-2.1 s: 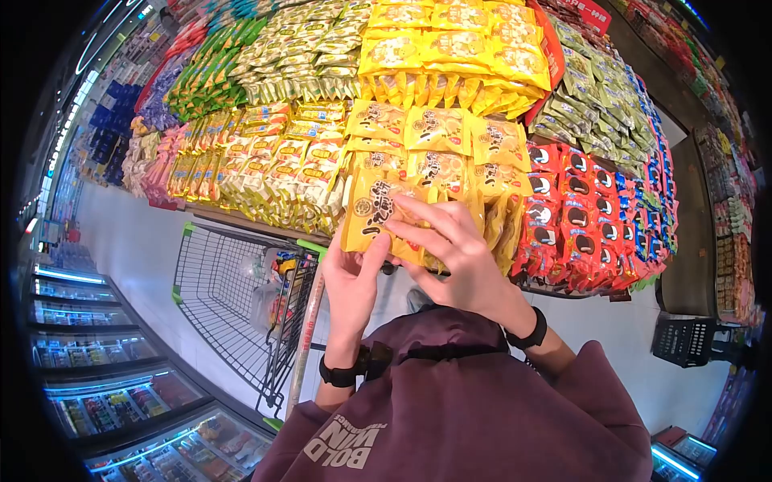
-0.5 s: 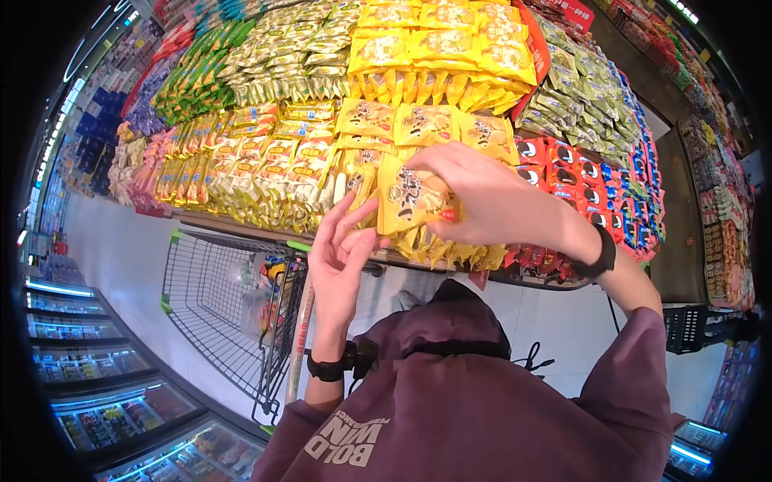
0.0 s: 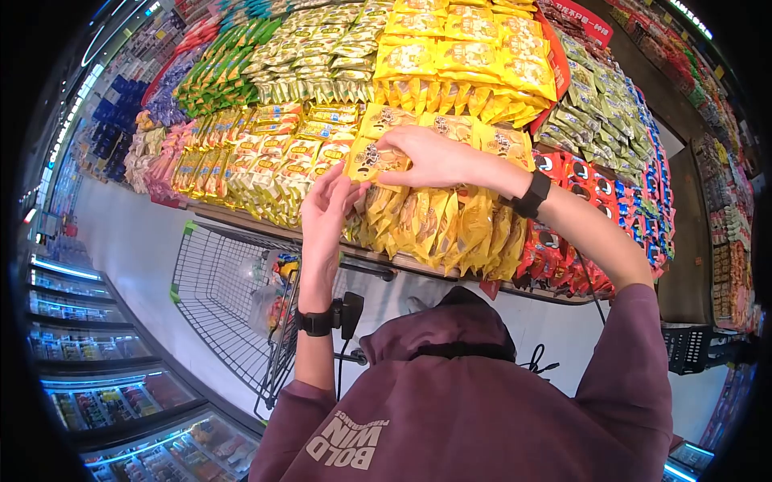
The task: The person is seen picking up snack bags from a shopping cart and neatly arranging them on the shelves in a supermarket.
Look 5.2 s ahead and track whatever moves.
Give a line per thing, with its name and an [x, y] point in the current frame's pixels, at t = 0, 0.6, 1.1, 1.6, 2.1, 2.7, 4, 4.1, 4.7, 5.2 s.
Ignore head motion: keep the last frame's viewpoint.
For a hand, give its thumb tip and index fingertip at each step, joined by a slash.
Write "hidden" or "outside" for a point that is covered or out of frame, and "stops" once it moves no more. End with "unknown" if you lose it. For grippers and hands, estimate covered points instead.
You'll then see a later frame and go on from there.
yellow snack bag with black lettering: [378, 161] [378, 163] [378, 163] [375, 158] [375, 159] [380, 160] [379, 161] [381, 161] [371, 164] [352, 173]
left hand: [344, 177]/[344, 164] [350, 175]/[351, 162] [360, 177]/[362, 158] [374, 189]/[384, 170] [342, 176]/[335, 160] [347, 163]/[342, 146] [376, 172]/[376, 156] [369, 172]/[370, 156] [355, 197]/[356, 192] [353, 178]/[376, 168]
right hand: [384, 179]/[382, 147] [388, 194]/[376, 160] [393, 184]/[379, 158] [410, 160]/[386, 154] [409, 146]/[408, 139] [400, 162]/[411, 175] [392, 166]/[383, 155] [399, 146]/[389, 137] [396, 159]/[385, 151] [400, 217]/[399, 201]

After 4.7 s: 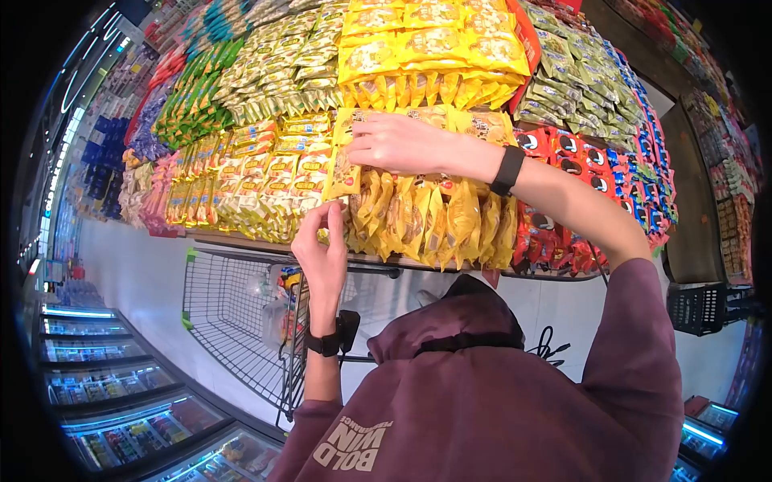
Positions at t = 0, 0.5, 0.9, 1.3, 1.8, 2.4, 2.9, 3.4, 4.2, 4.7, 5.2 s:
yellow snack bag with black lettering: [345, 172] [321, 188] [385, 197] [407, 151] [435, 173] [424, 180] [429, 187] [423, 193] [422, 201] [420, 193] [413, 193]
left hand: [334, 209]/[335, 203] [324, 193]/[347, 177] [407, 206]/[391, 184] [439, 231]/[380, 170] [432, 247]/[434, 221] [429, 246]/[426, 220] [433, 244]/[427, 220] [431, 244]/[422, 220] [429, 242]/[420, 205] [426, 243]/[426, 211] [447, 239]/[436, 213]
right hand: [370, 163]/[358, 157] [375, 225]/[372, 209] [398, 244]/[351, 153] [406, 172]/[403, 138] [436, 180]/[425, 167] [427, 162]/[434, 150] [443, 179]/[433, 171] [427, 183]/[436, 160] [438, 218]/[431, 206] [426, 183]/[423, 175] [436, 177]/[426, 181]

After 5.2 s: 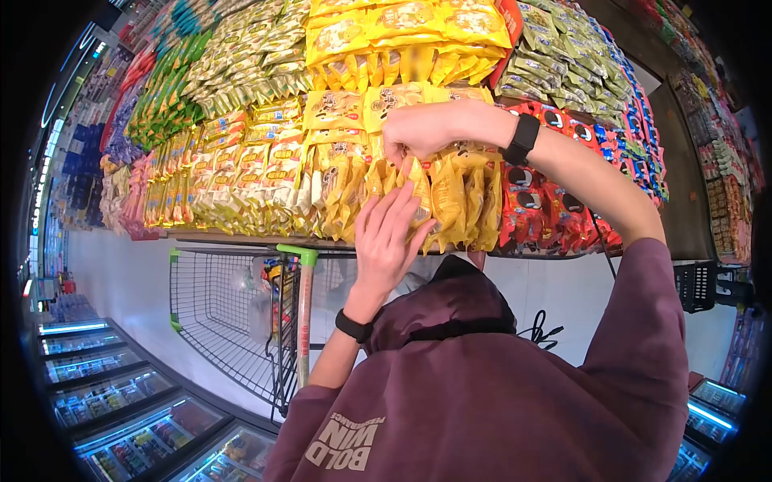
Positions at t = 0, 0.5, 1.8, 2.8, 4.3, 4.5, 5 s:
left hand: [428, 223]/[414, 196] [426, 216]/[417, 199] [445, 231]/[440, 193] [388, 214]/[383, 192] [428, 222]/[428, 198] [449, 223]/[454, 198] [449, 234]/[453, 210]
right hand: [413, 158]/[403, 162] [398, 162]/[396, 158] [432, 170]/[435, 160] [378, 165]/[385, 156] [432, 145]/[426, 138] [457, 163]/[447, 153] [470, 141]/[460, 133]

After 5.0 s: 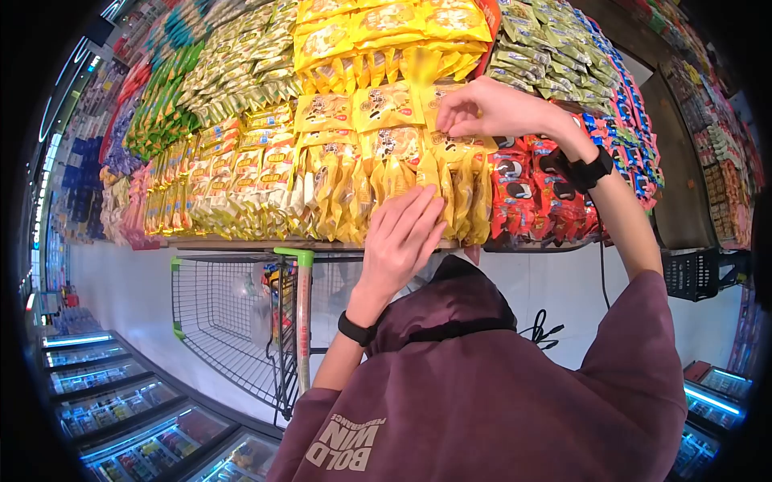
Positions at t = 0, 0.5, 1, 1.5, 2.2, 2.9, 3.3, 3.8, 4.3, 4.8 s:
left hand: [438, 227]/[440, 202] [464, 231]/[470, 198] [454, 232]/[466, 211] [416, 224]/[399, 187] [411, 265]/[408, 252] [385, 226]/[393, 227] [395, 238]/[395, 241] [405, 222]/[408, 215] [410, 309]/[407, 301] [312, 347]/[309, 338]
right hand: [454, 134]/[445, 127] [472, 153]/[468, 149] [457, 139]/[459, 137] [465, 180]/[477, 137] [433, 233]/[435, 192] [436, 310]/[430, 299] [474, 299]/[466, 287] [438, 250]/[422, 226] [416, 314]/[406, 308] [327, 341]/[319, 337]

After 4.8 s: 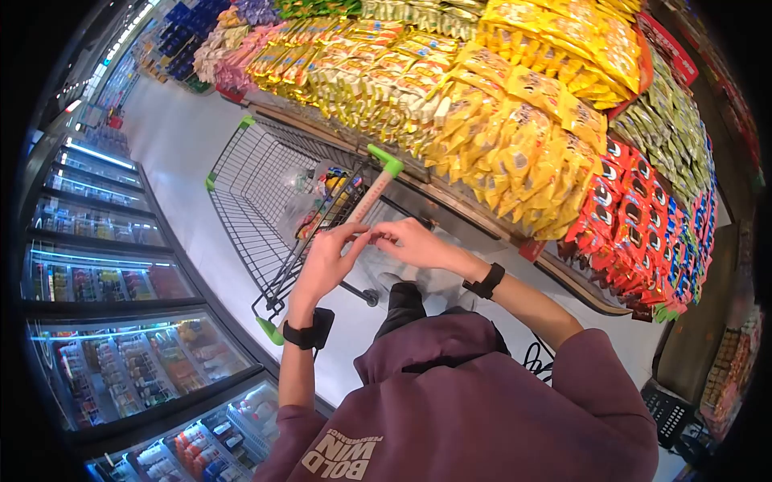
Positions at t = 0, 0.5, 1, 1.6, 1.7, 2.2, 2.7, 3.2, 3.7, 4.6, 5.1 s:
left hand: [366, 237]/[366, 229] [258, 218]/[260, 217] [282, 226]/[286, 229] [296, 242]/[297, 244] [296, 242]/[297, 245] [297, 239]/[297, 244] [300, 240]/[296, 247] [300, 240]/[296, 248] [296, 240]/[296, 247] stops
right hand: [378, 243]/[371, 236] [285, 186]/[284, 180] [275, 205]/[281, 204] [309, 234]/[312, 229] [315, 237]/[317, 230] [311, 241]/[315, 241] [318, 230]/[323, 229] [318, 241]/[324, 236] [320, 238]/[323, 236] [294, 217]/[294, 224] [307, 223]/[311, 223]

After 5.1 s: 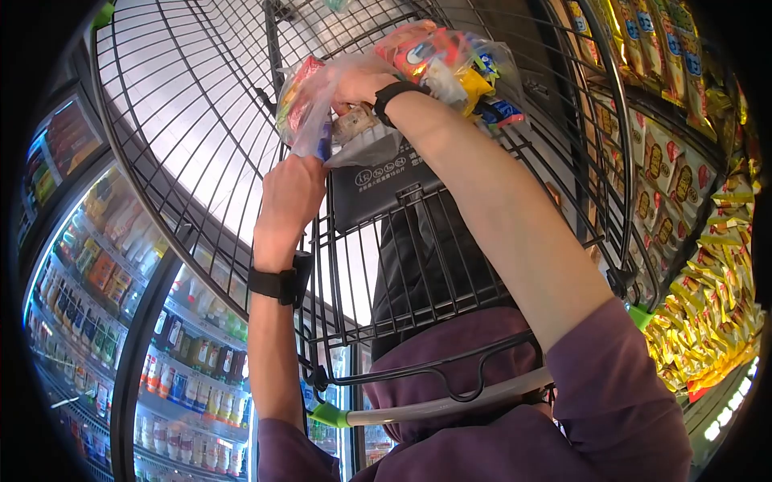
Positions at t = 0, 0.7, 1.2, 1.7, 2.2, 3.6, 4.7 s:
pink wafer packet: hidden [337, 92] [330, 130] [405, 413] outside [676, 464] hidden
clear plastic bag of assorted snacks: [338, 111] [337, 109] [361, 201] outside stops
left hand: [328, 165]/[313, 172] [338, 149]/[312, 164] [345, 188]/[307, 154] [457, 427]/[436, 370] outside [668, 460]/[686, 451] unknown
right hand: [336, 97]/[342, 94] [329, 73]/[330, 70] [326, 101]/[342, 86] outside/[372, 391] outside [662, 455]/[677, 455] unknown

